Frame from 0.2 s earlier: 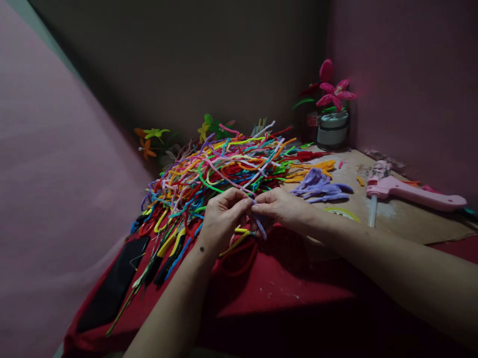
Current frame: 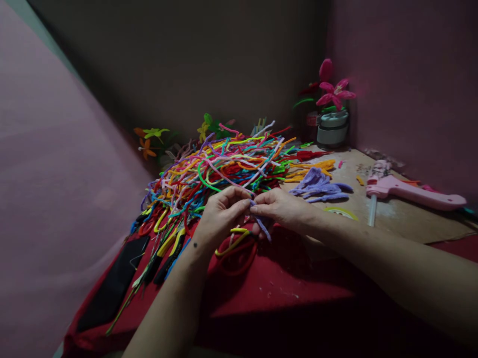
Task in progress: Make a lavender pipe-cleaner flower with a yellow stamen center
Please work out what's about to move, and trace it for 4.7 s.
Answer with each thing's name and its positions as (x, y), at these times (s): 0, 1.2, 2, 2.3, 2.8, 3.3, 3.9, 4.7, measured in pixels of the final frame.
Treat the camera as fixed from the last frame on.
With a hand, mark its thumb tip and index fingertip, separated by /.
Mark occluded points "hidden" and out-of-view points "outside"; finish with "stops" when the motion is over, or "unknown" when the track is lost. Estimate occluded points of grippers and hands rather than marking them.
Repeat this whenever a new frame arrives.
lavender pipe-cleaner petal: (257, 216) (262, 195) (257, 198) (257, 200) (259, 207) (258, 210) (259, 209) (258, 204)
left hand: (253, 203)/(251, 203) (259, 216)/(270, 213) (257, 212)/(260, 212) (256, 213)/(260, 207) (256, 212)/(262, 209) (256, 215)/(263, 210) (255, 216)/(263, 212) (261, 218)/(266, 210)
right hand: (250, 212)/(252, 219) (257, 193)/(261, 198) (254, 201)/(262, 209) (260, 206)/(261, 214) (260, 206)/(262, 216) (259, 207)/(259, 215) (262, 208)/(261, 216) (262, 211)/(264, 208)

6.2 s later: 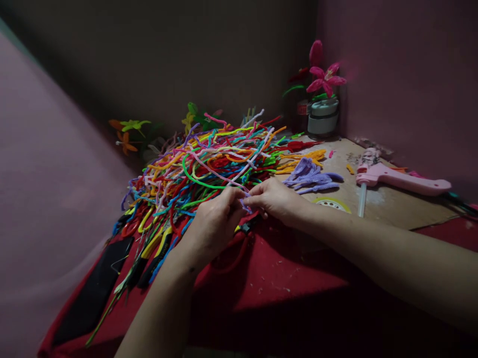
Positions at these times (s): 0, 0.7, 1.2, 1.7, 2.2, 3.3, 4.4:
lavender pipe-cleaner petal: (246, 202) (240, 196) (244, 188) (245, 183) (249, 189) (248, 191) (239, 186)
left hand: (245, 209)/(247, 202) (254, 206)/(239, 176) (250, 204)/(247, 182) (250, 200)/(243, 183) (254, 207)/(248, 193) (251, 199)/(250, 207) (247, 199)/(243, 198)
right hand: (244, 205)/(251, 210) (242, 202)/(254, 206) (239, 194)/(241, 197) (243, 184)/(244, 190) (246, 187)/(250, 190) (246, 178)/(250, 183) (242, 192)/(246, 196)

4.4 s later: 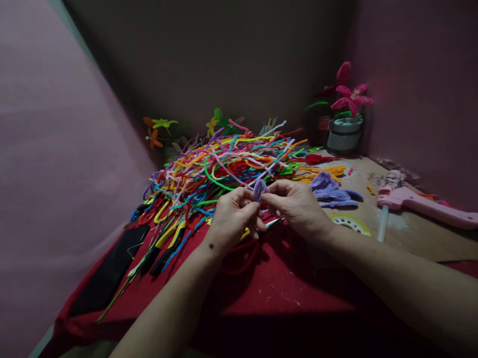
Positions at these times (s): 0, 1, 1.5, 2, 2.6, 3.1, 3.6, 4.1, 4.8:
lavender pipe-cleaner petal: (259, 191) (264, 196) (266, 197) (262, 192) (266, 194) (269, 195) (262, 191) (264, 198) (271, 189)
left hand: (265, 205)/(261, 203) (266, 207)/(265, 210) (268, 210)/(267, 213) (269, 204)/(263, 209) (262, 205)/(264, 208) (259, 211)/(263, 213) (267, 202)/(262, 207) (266, 209)/(261, 214) (268, 202)/(266, 209)
right hand: (262, 197)/(265, 201) (263, 192)/(262, 191) (266, 186)/(266, 194) (264, 196)/(266, 195) (267, 204)/(266, 204) (267, 206)/(265, 206) (264, 204)/(262, 204) (264, 190)/(266, 197) (263, 191)/(266, 195)

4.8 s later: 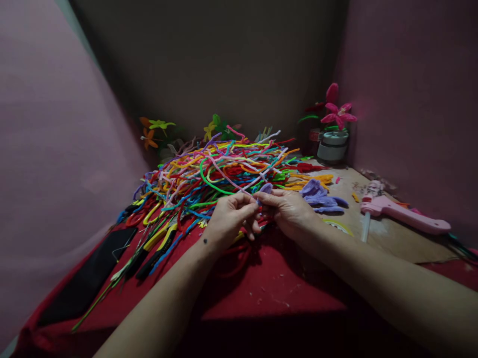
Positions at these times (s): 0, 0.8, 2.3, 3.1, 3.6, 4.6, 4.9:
lavender pipe-cleaner petal: (264, 193) (263, 191) (258, 199) (261, 196) (263, 194) (250, 212) (251, 213)
left hand: (262, 205)/(259, 212) (260, 200)/(255, 213) (249, 191)/(248, 197) (261, 214)/(258, 218) (260, 218)/(254, 222) (253, 200)/(251, 204) (254, 202)/(251, 205)
right hand: (257, 194)/(260, 199) (255, 195)/(258, 205) (253, 198)/(255, 206) (253, 204)/(259, 211) (255, 199)/(259, 206) (247, 221)/(251, 223) (248, 223)/(255, 226)

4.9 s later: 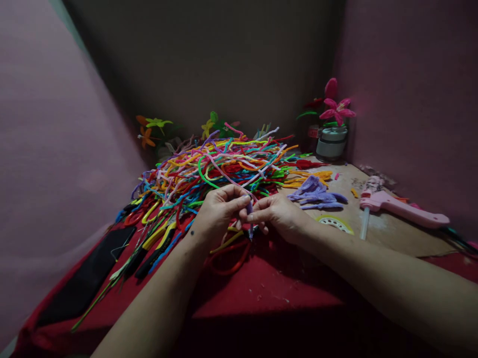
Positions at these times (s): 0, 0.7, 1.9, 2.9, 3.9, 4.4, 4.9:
lavender pipe-cleaner petal: (249, 210) (248, 208) (248, 214) (255, 189) (274, 173) (310, 183) hidden
left hand: (253, 199)/(250, 202) (250, 194)/(250, 198) (250, 199)/(250, 205) (257, 211)/(252, 214) (268, 184)/(264, 187) (303, 184)/(299, 188) (271, 188)/(269, 192)
right hand: (247, 220)/(254, 222) (247, 220)/(256, 222) (245, 224)/(256, 227) (253, 205)/(254, 205) (239, 244)/(245, 250) (243, 257)/(248, 257) (238, 279)/(247, 280)

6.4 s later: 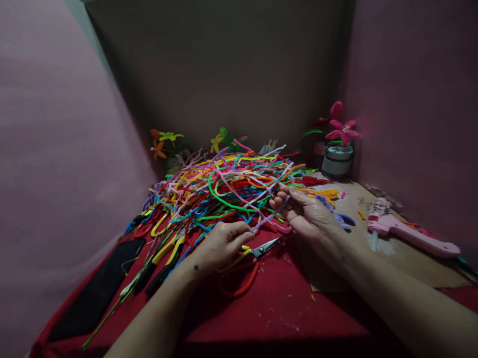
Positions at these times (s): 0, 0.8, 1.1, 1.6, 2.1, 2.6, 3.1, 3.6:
long lavender pipe cleaner: (267, 219) (259, 211) (252, 208) (249, 222) (254, 226) (257, 233) (260, 215) (270, 204)
left hand: (254, 235)/(249, 247) (240, 220)/(239, 230) (221, 202)/(219, 203) (217, 202)/(211, 209) (228, 203)/(224, 205) (237, 209)/(232, 207) (251, 205)/(247, 205) (272, 198)/(272, 200)
right hand: (288, 191)/(288, 187) (294, 191)/(299, 183) (290, 194)/(292, 186) (279, 198)/(278, 198) (283, 192)/(281, 191) (280, 195)/(276, 192) (275, 200)/(272, 203) (270, 204)/(269, 214)

